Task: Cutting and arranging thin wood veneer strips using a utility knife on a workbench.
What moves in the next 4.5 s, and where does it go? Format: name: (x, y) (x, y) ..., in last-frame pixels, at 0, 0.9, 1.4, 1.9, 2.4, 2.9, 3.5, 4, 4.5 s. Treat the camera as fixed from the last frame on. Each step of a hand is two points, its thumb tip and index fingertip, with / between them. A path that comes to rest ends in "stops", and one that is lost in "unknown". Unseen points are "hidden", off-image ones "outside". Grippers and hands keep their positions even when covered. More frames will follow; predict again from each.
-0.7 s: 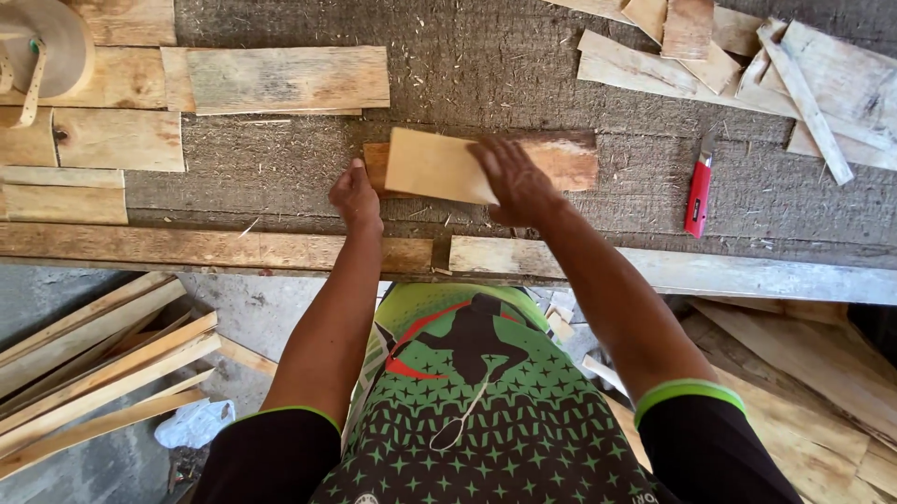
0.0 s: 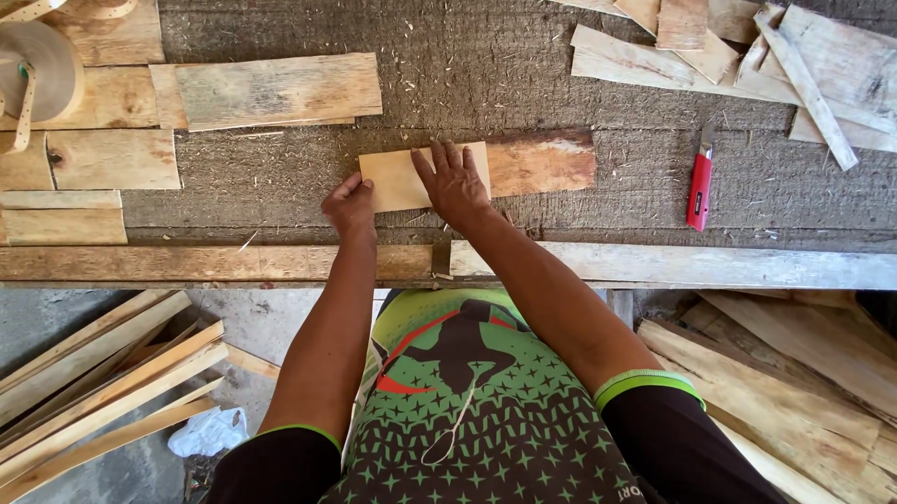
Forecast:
pale rectangular wood template: (425, 176) (422, 182) (425, 184) (425, 179) (465, 192) (558, 167) (548, 169) stops
orange-brown veneer strip: (493, 168) (497, 172) (500, 172) (497, 170) (482, 169) (478, 176) (471, 180) stops
right hand: (443, 186)/(416, 148) (439, 215)/(416, 164) (447, 196)/(416, 165) (452, 201)/(416, 164) (475, 226)/(458, 157) (559, 202)/(555, 125) (565, 174)/(534, 142) (559, 171)/(532, 138) (556, 177)/(532, 150)

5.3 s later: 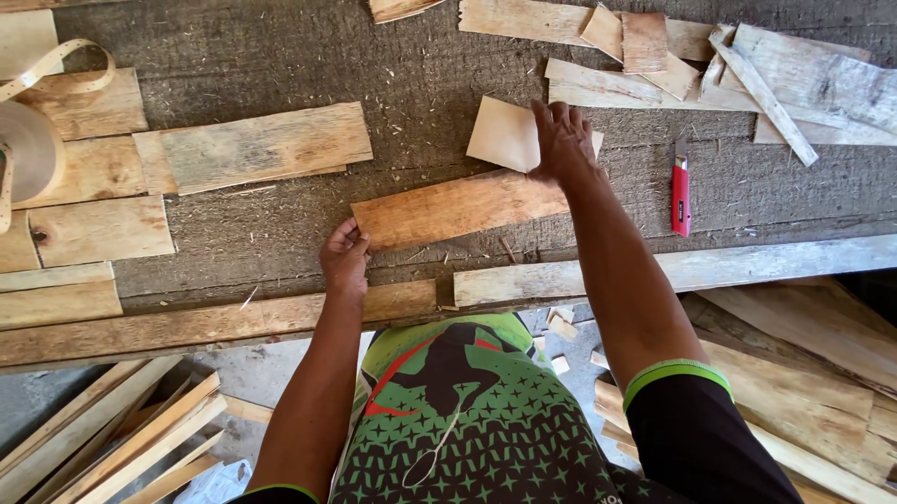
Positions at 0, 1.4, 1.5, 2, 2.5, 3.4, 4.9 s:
pale rectangular wood template: (531, 141) (609, 178) (607, 186) (607, 186) (607, 186) (625, 204) (466, 184)
orange-brown veneer strip: (471, 204) (406, 186) (403, 185) (403, 167) (545, 146) (526, 175) (548, 170)
left hand: (368, 234)/(360, 219) (298, 214)/(290, 195) (294, 212)/(287, 195) (293, 124)/(278, 97) (438, 189)/(437, 182) (413, 202)/(405, 186) (416, 191)/(409, 186)
right hand: (530, 182)/(536, 102) (579, 196)/(621, 155) (568, 186)/(580, 158) (493, 175)/(473, 173) (525, 178)/(526, 173) (605, 231)/(664, 173) (507, 212)/(483, 152)

